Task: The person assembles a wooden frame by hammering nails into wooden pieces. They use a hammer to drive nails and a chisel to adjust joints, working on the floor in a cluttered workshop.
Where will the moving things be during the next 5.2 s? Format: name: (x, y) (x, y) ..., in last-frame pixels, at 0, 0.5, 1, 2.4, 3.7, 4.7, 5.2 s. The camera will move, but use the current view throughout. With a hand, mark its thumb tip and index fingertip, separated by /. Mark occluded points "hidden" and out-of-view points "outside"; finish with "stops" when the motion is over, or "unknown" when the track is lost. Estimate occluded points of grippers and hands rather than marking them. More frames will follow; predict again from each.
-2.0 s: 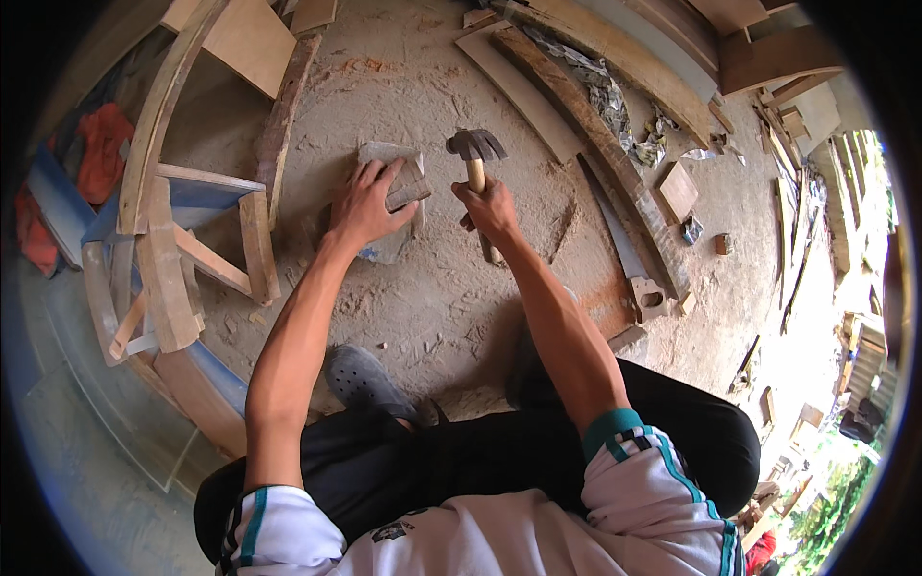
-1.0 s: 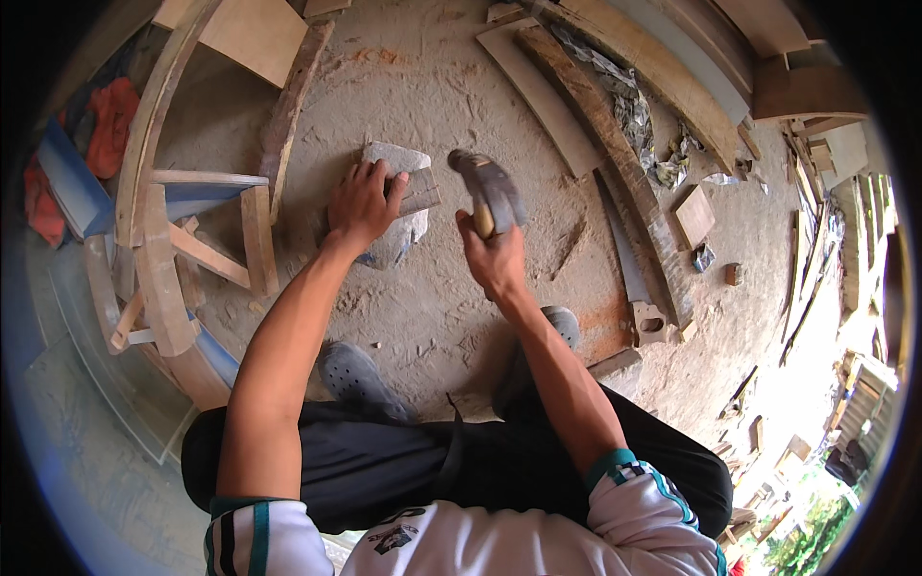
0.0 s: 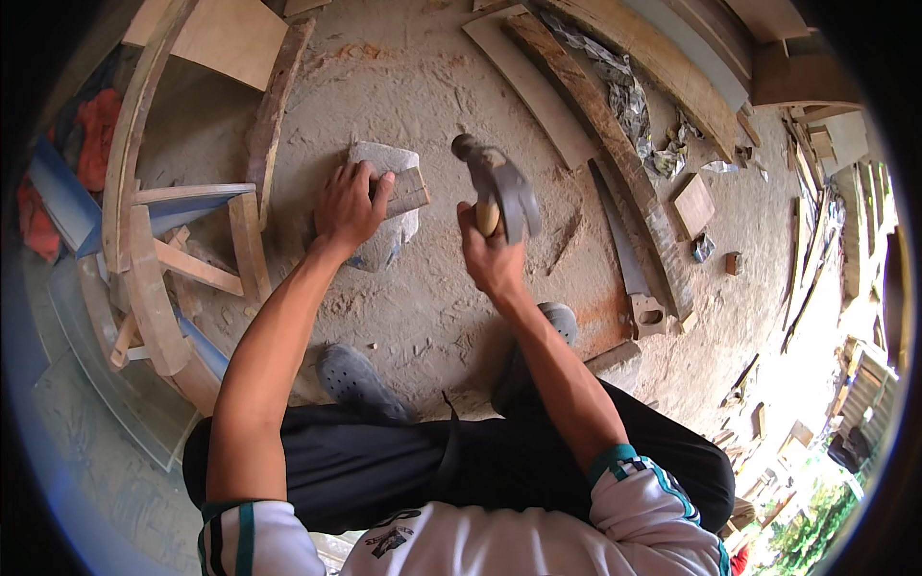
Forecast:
claw hammer with wooden handle: (490, 215) (467, 210) (492, 210) (449, 235) (456, 257) stops
short wooden block with gray-white face: (396, 194) (395, 192) (396, 197) (390, 199) (290, 191) (226, 219) (220, 208)
left hand: (391, 177)/(371, 181) (391, 176)/(370, 178) (390, 178)/(370, 181) (385, 178)/(366, 180) (240, 157)/(295, 134) (177, 266)/(243, 146) (233, 298)/(220, 135)
right hand: (458, 214)/(467, 218) (455, 228)/(462, 231) (465, 215)/(472, 226) (442, 246)/(448, 246) (302, 164)/(313, 119) (252, 249)/(265, 221) (262, 239)/(277, 219)

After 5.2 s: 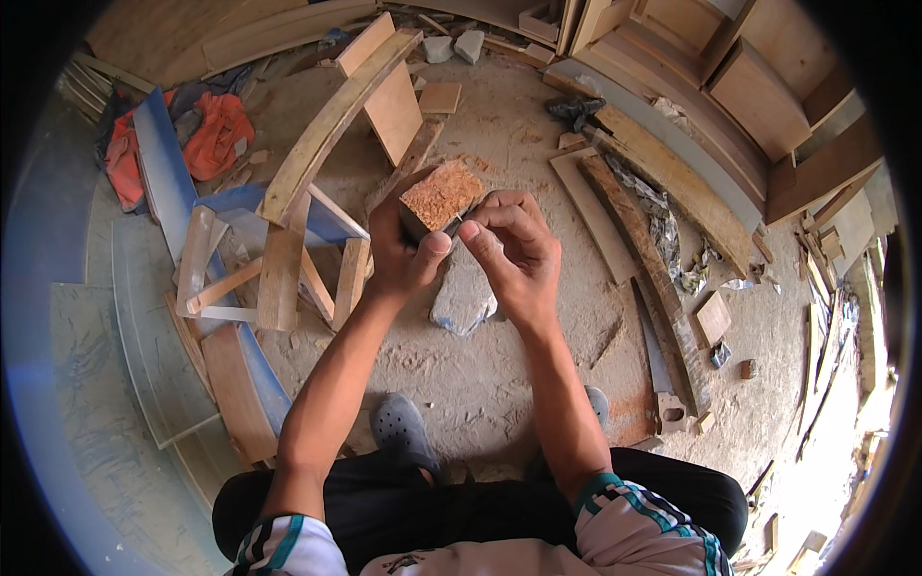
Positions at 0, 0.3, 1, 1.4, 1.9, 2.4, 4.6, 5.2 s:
claw hammer with wooden handle: (555, 295) (555, 295) (555, 295) (555, 295) (543, 331) (534, 317) (528, 272) (513, 291)
short wooden block with gray-white face: (439, 206) (447, 208) (449, 209) (476, 236) (458, 250) (461, 253) (466, 254) (471, 262)
left hand: (450, 249)/(438, 169) (477, 247)/(450, 168) (466, 223)/(455, 189) (489, 253)/(473, 241) (457, 273)/(435, 248) (461, 274)/(444, 242) (476, 208)/(458, 215) (478, 215)/(462, 223)
right hand: (459, 235)/(469, 229) (462, 233)/(476, 224) (467, 226)/(476, 223) (499, 222)/(505, 229) (527, 294)/(547, 295) (523, 318)/(544, 318) (512, 278)/(521, 273) (497, 298)/(507, 282)

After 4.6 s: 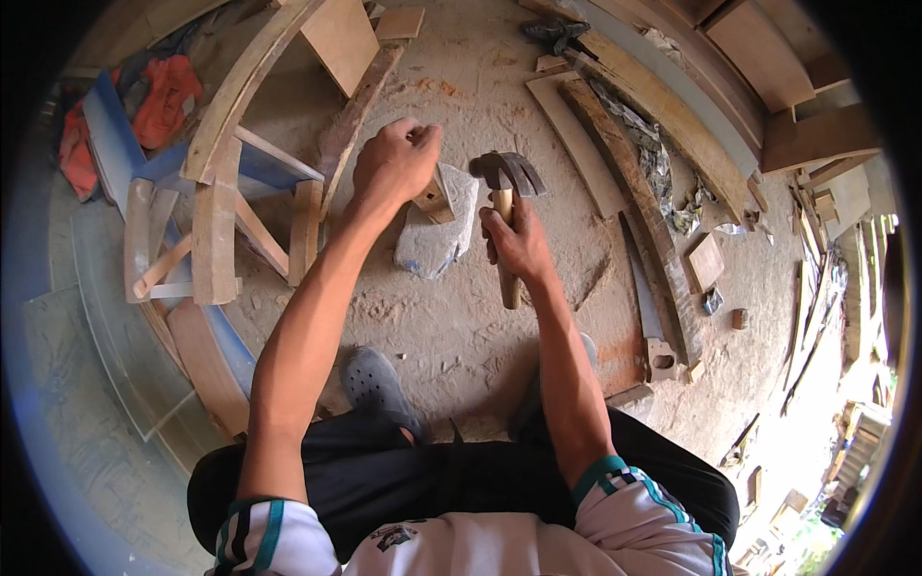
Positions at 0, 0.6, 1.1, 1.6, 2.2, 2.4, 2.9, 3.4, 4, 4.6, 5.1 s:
claw hammer with wooden handle: (503, 206) (487, 227) (517, 234) (483, 232) (514, 215) (507, 214) (531, 230) (538, 231) (496, 189) (489, 190) (523, 203)
short wooden block with gray-white face: (429, 187) (435, 196) (416, 192) (406, 194) (404, 195) (394, 200) (409, 189) (430, 197) (438, 196) (439, 196) (432, 188)
left hand: (438, 134)/(418, 143) (440, 141)/(423, 152) (412, 145)/(404, 158) (393, 148)/(392, 160) (379, 156)/(383, 169) (365, 163)/(374, 173) (363, 170)/(374, 174) (424, 224)/(399, 181) (433, 225)/(413, 179) (434, 223)/(417, 176) (433, 216)/(412, 173)
right hand: (485, 213)/(495, 206) (468, 236)/(479, 217) (496, 219)/(499, 229) (467, 230)/(475, 236) (478, 221)/(485, 223) (478, 216)/(484, 219) (507, 224)/(515, 228) (517, 229)/(524, 233) (485, 199)/(494, 193) (489, 197)/(493, 177) (506, 210)/(518, 202)

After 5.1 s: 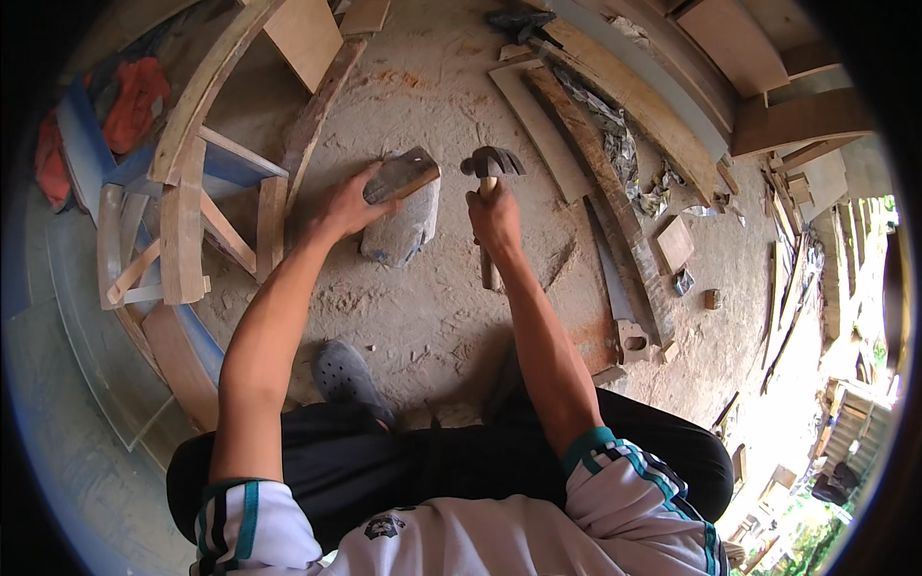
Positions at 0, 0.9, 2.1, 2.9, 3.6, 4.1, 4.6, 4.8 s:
claw hammer with wooden handle: (488, 190) (480, 226) hidden (488, 201) stops
short wooden block with gray-white face: (399, 179) (393, 172) (356, 186) (264, 217) (270, 187) (272, 195) (266, 203) (253, 206)
left hand: (400, 206)/(380, 164) (390, 209)/(395, 151) (353, 226)/(330, 184) (285, 301)/(256, 292) (293, 252)/(253, 230) (299, 254)/(249, 236) (291, 250)/(251, 236) (274, 235)/(234, 224)
right hand: (473, 198)/(485, 189) (469, 233)/(476, 227) (362, 149)/(389, 139) (297, 243)/(282, 198) (281, 231)/(279, 180) (281, 233)/(280, 180) (273, 236)/(271, 178) (279, 240)/(268, 182)

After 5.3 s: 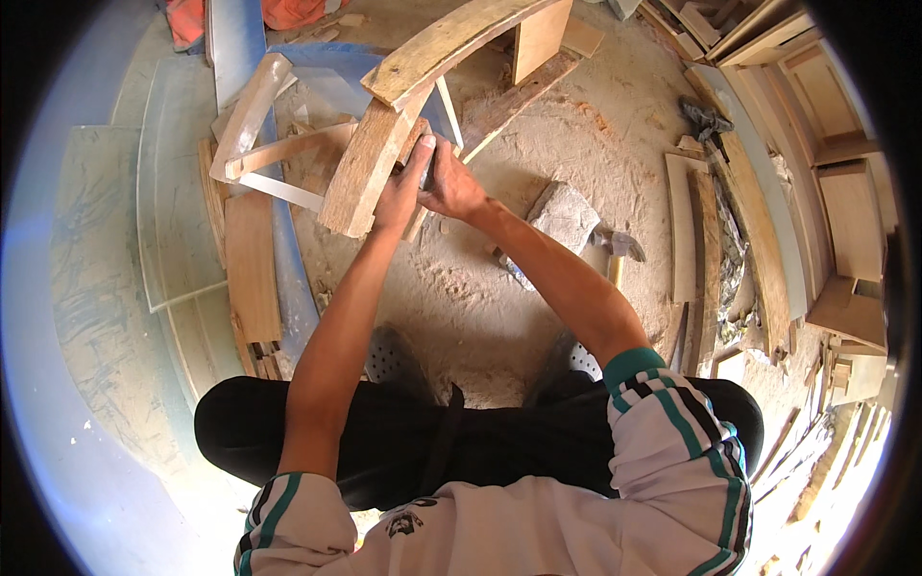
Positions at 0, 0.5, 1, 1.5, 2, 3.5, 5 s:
left hand: (425, 142)/(413, 129) (411, 141)/(407, 129) (420, 146)/(377, 117) (422, 152)/(382, 109) (416, 150)/(393, 120) (425, 149)/(411, 126) (420, 163)/(401, 146)
right hand: (406, 192)/(422, 135) (401, 193)/(423, 137) (402, 200)/(417, 133) (432, 216)/(440, 163) (437, 204)/(428, 164) (437, 187)/(427, 160) (420, 207)/(434, 159)

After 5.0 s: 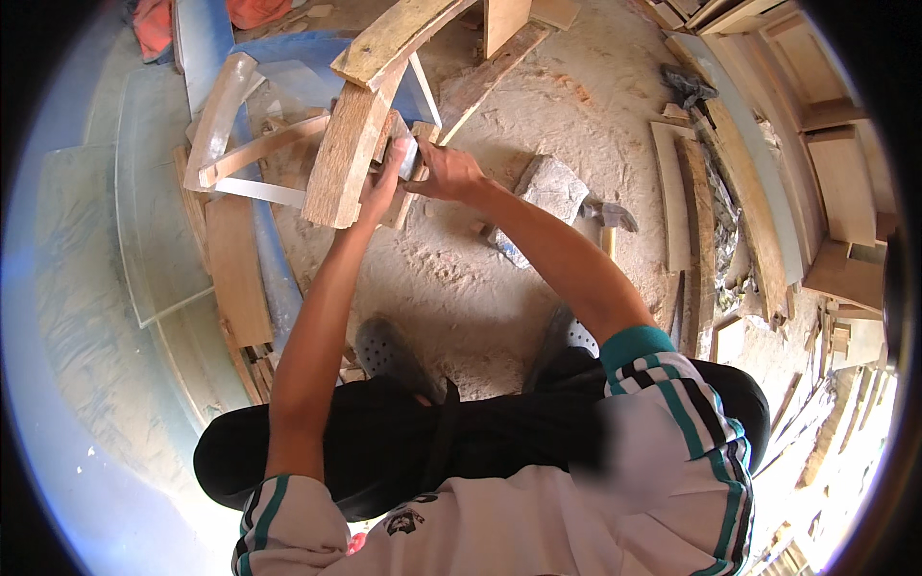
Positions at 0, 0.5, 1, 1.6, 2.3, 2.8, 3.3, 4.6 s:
claw hammer with wooden handle: (609, 238) (609, 238) (609, 238) (610, 247) (487, 205) (440, 208) (453, 205) (466, 220)
short wooden block with gray-white face: (403, 151) (391, 147) (403, 157) (401, 131) (398, 142) (403, 147) (395, 149) (394, 146)
left hand: (403, 143)/(382, 128) (389, 129)/(319, 83) (427, 98)/(404, 89) (422, 96)/(408, 85) (418, 100)/(400, 93) (401, 116)/(391, 105) (391, 114)/(383, 105) (399, 103)/(386, 94)
right hand: (405, 189)/(417, 140) (400, 188)/(417, 144) (406, 196)/(416, 151) (593, 248)/(616, 254) (473, 212)/(489, 203) (429, 211)/(444, 198) (440, 203)/(452, 190) (448, 220)/(458, 226)

